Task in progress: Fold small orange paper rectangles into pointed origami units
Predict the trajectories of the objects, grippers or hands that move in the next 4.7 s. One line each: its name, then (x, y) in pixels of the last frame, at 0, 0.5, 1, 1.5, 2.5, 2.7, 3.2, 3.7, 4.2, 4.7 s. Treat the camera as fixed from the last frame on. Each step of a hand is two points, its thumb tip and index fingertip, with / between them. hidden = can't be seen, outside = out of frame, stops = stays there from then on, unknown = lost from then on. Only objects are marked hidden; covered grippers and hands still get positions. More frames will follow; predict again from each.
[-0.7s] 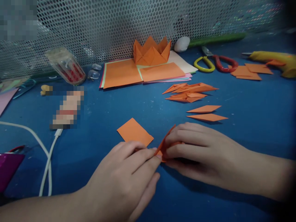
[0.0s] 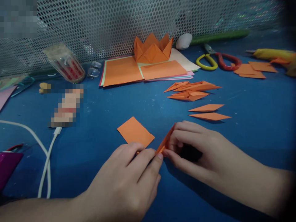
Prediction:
small orange origami paper: (166, 142) (169, 145) (180, 158) (181, 158) stops
left hand: (158, 169)/(161, 162) (156, 167)/(162, 155) (160, 167)/(165, 153) (157, 170)/(167, 158) (157, 169)/(162, 160) (155, 168)/(164, 158) (153, 167)/(164, 158) (155, 169)/(165, 158) (157, 168)/(165, 158) (154, 170)/(164, 160)
right hand: (168, 143)/(178, 162) (166, 145)/(170, 148) (171, 142)/(160, 148) (171, 135)/(160, 145) (191, 141)/(172, 148) (193, 143)/(175, 149) (182, 141)/(167, 149) (179, 144)/(190, 150) (183, 147)/(174, 153) (182, 138)/(174, 144)

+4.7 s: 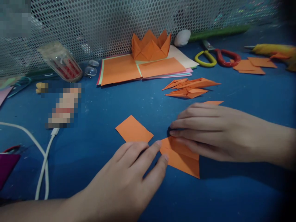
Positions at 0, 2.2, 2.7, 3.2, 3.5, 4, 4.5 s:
small orange origami paper: (181, 155) (168, 137) (168, 137) (167, 137) (167, 137) (165, 135) (164, 135)
left hand: (152, 169)/(162, 158) (163, 172)/(160, 149) (162, 171)/(162, 150) (159, 169)/(160, 148) (162, 170)/(156, 153) (164, 168)/(161, 153) (162, 168)/(166, 154)

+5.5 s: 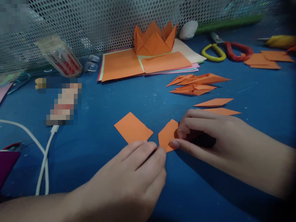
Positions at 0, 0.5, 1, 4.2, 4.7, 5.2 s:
small orange origami paper: (170, 135) (171, 135) (181, 143) (188, 157) (184, 153) (188, 150)
left hand: (160, 167)/(159, 166) (167, 181)/(170, 170) (173, 176)/(169, 156) (175, 187)/(179, 163) (170, 190)/(178, 166) (171, 197)/(170, 152)
right hand: (172, 135)/(181, 145) (180, 134)/(184, 140) (176, 147)/(163, 129) unknown

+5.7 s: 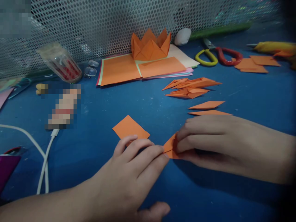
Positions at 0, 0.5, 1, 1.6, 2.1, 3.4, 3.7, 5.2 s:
small orange origami paper: (174, 147) (171, 155) (172, 155) (172, 155) (174, 157) (174, 161) (173, 162) (175, 164)
left hand: (169, 195)/(168, 158) (171, 195)/(176, 176) (171, 197)/(173, 177) (169, 214)/(180, 176) (177, 209)/(183, 180) (175, 206)/(183, 180) (178, 203)/(179, 174) (172, 206)/(181, 175)
right hand: (179, 152)/(178, 158) (175, 156)/(176, 164) (175, 151)/(174, 143) (184, 150)/(179, 149) (177, 148)/(184, 160) (176, 145)/(159, 139) (171, 148)/(163, 147) unknown

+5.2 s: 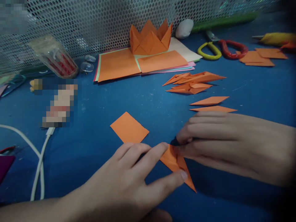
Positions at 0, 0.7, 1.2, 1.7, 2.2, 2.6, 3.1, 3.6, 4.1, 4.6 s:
small orange origami paper: (176, 163) (176, 163) (176, 161) (177, 153) (177, 152) (177, 154) (170, 158) (170, 162) (169, 159) (167, 157)
left hand: (173, 207)/(182, 175) (175, 208)/(183, 174) (176, 210)/(174, 158) (170, 179)/(165, 158) (169, 175)/(169, 160) (163, 175)/(171, 160) (156, 162)/(168, 164) (152, 153)/(164, 171) (166, 165)/(158, 175) (162, 180)/(164, 177)

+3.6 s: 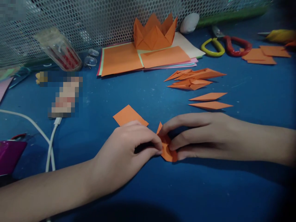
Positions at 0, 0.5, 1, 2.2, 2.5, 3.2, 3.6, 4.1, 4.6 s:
small orange origami paper: (166, 147) (166, 145) (164, 143) (162, 141) (162, 141) (162, 141) (162, 141) (161, 141) (163, 143)
left hand: (151, 140)/(160, 154) (162, 147)/(155, 158) (158, 160)/(160, 161) (162, 167)/(164, 162) (157, 168)/(167, 159) (162, 160)/(163, 161) (161, 165)/(165, 159) (156, 170)/(166, 161) (155, 169)/(164, 160)
right hand: (173, 156)/(171, 156) (173, 154)/(170, 155) (173, 152)/(174, 156) (165, 143)/(171, 149) (166, 144)/(172, 152) (165, 144)/(172, 148) (166, 143)/(168, 150) (175, 145)/(166, 157) (175, 147)/(170, 149)

